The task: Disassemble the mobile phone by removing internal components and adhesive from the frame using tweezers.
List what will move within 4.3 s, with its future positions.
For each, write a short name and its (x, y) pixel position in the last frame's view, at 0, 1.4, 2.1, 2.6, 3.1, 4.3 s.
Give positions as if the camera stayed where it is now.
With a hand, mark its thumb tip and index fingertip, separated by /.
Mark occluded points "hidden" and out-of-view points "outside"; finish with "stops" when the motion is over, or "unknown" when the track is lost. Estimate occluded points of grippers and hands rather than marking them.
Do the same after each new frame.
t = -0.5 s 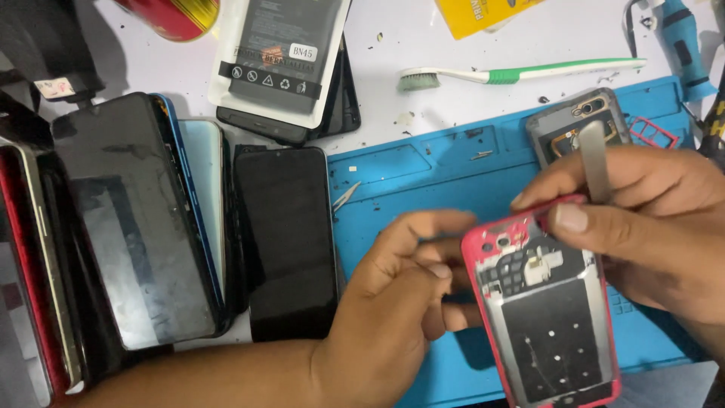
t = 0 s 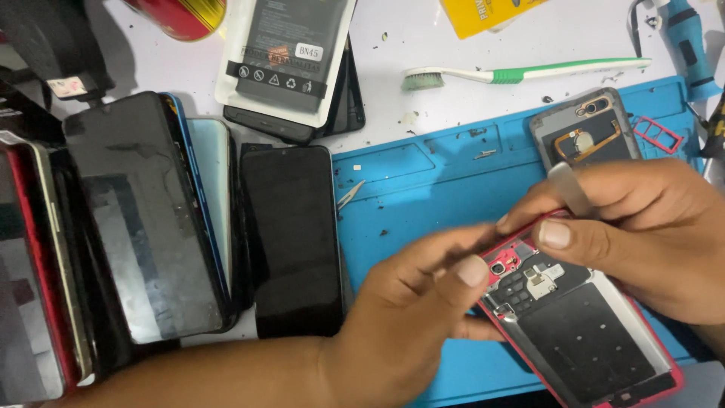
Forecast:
red phone frame: (572, 317) (560, 292) (515, 278) (503, 300) (510, 295) (495, 276)
metal tweezers: (574, 195) (573, 191) (615, 95) (575, 185) (614, 181) (529, 293)
grey phone with exposed orange flex cable: (586, 142) (586, 142) (586, 142) (586, 142) (606, 150) (588, 144)
left hand: (471, 263)/(495, 229) (518, 292)/(529, 259) (473, 281)/(489, 255) (454, 290)/(463, 299) (462, 288)/(473, 293) (487, 279)/(500, 254)
right hand: (538, 230)/(506, 225) (542, 224)/(504, 195) (590, 122)/(567, 142) (537, 200)/(543, 189) (597, 217)/(606, 189) (501, 301)/(534, 298)

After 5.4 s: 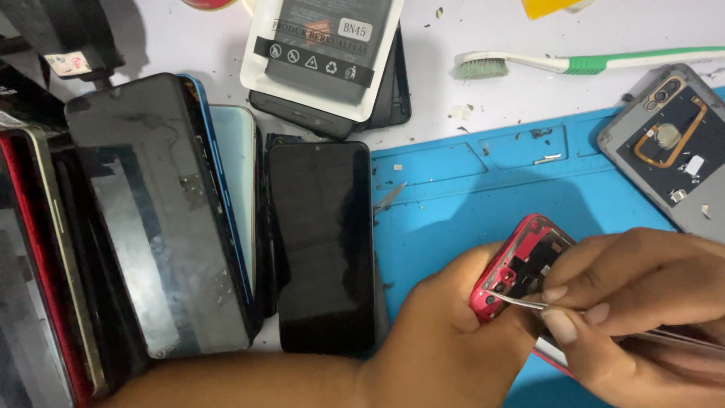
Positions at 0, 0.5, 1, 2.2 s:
metal tweezers: (612, 324) (632, 311) (631, 322) (632, 327)
left hand: (548, 302)/(550, 291) (558, 287)/(548, 267) (555, 290)/(556, 264) (559, 298)/(559, 270)
right hand: (550, 321)/(591, 317) (556, 288)/(592, 307) (544, 298)/(582, 313) (548, 311)/(585, 315)

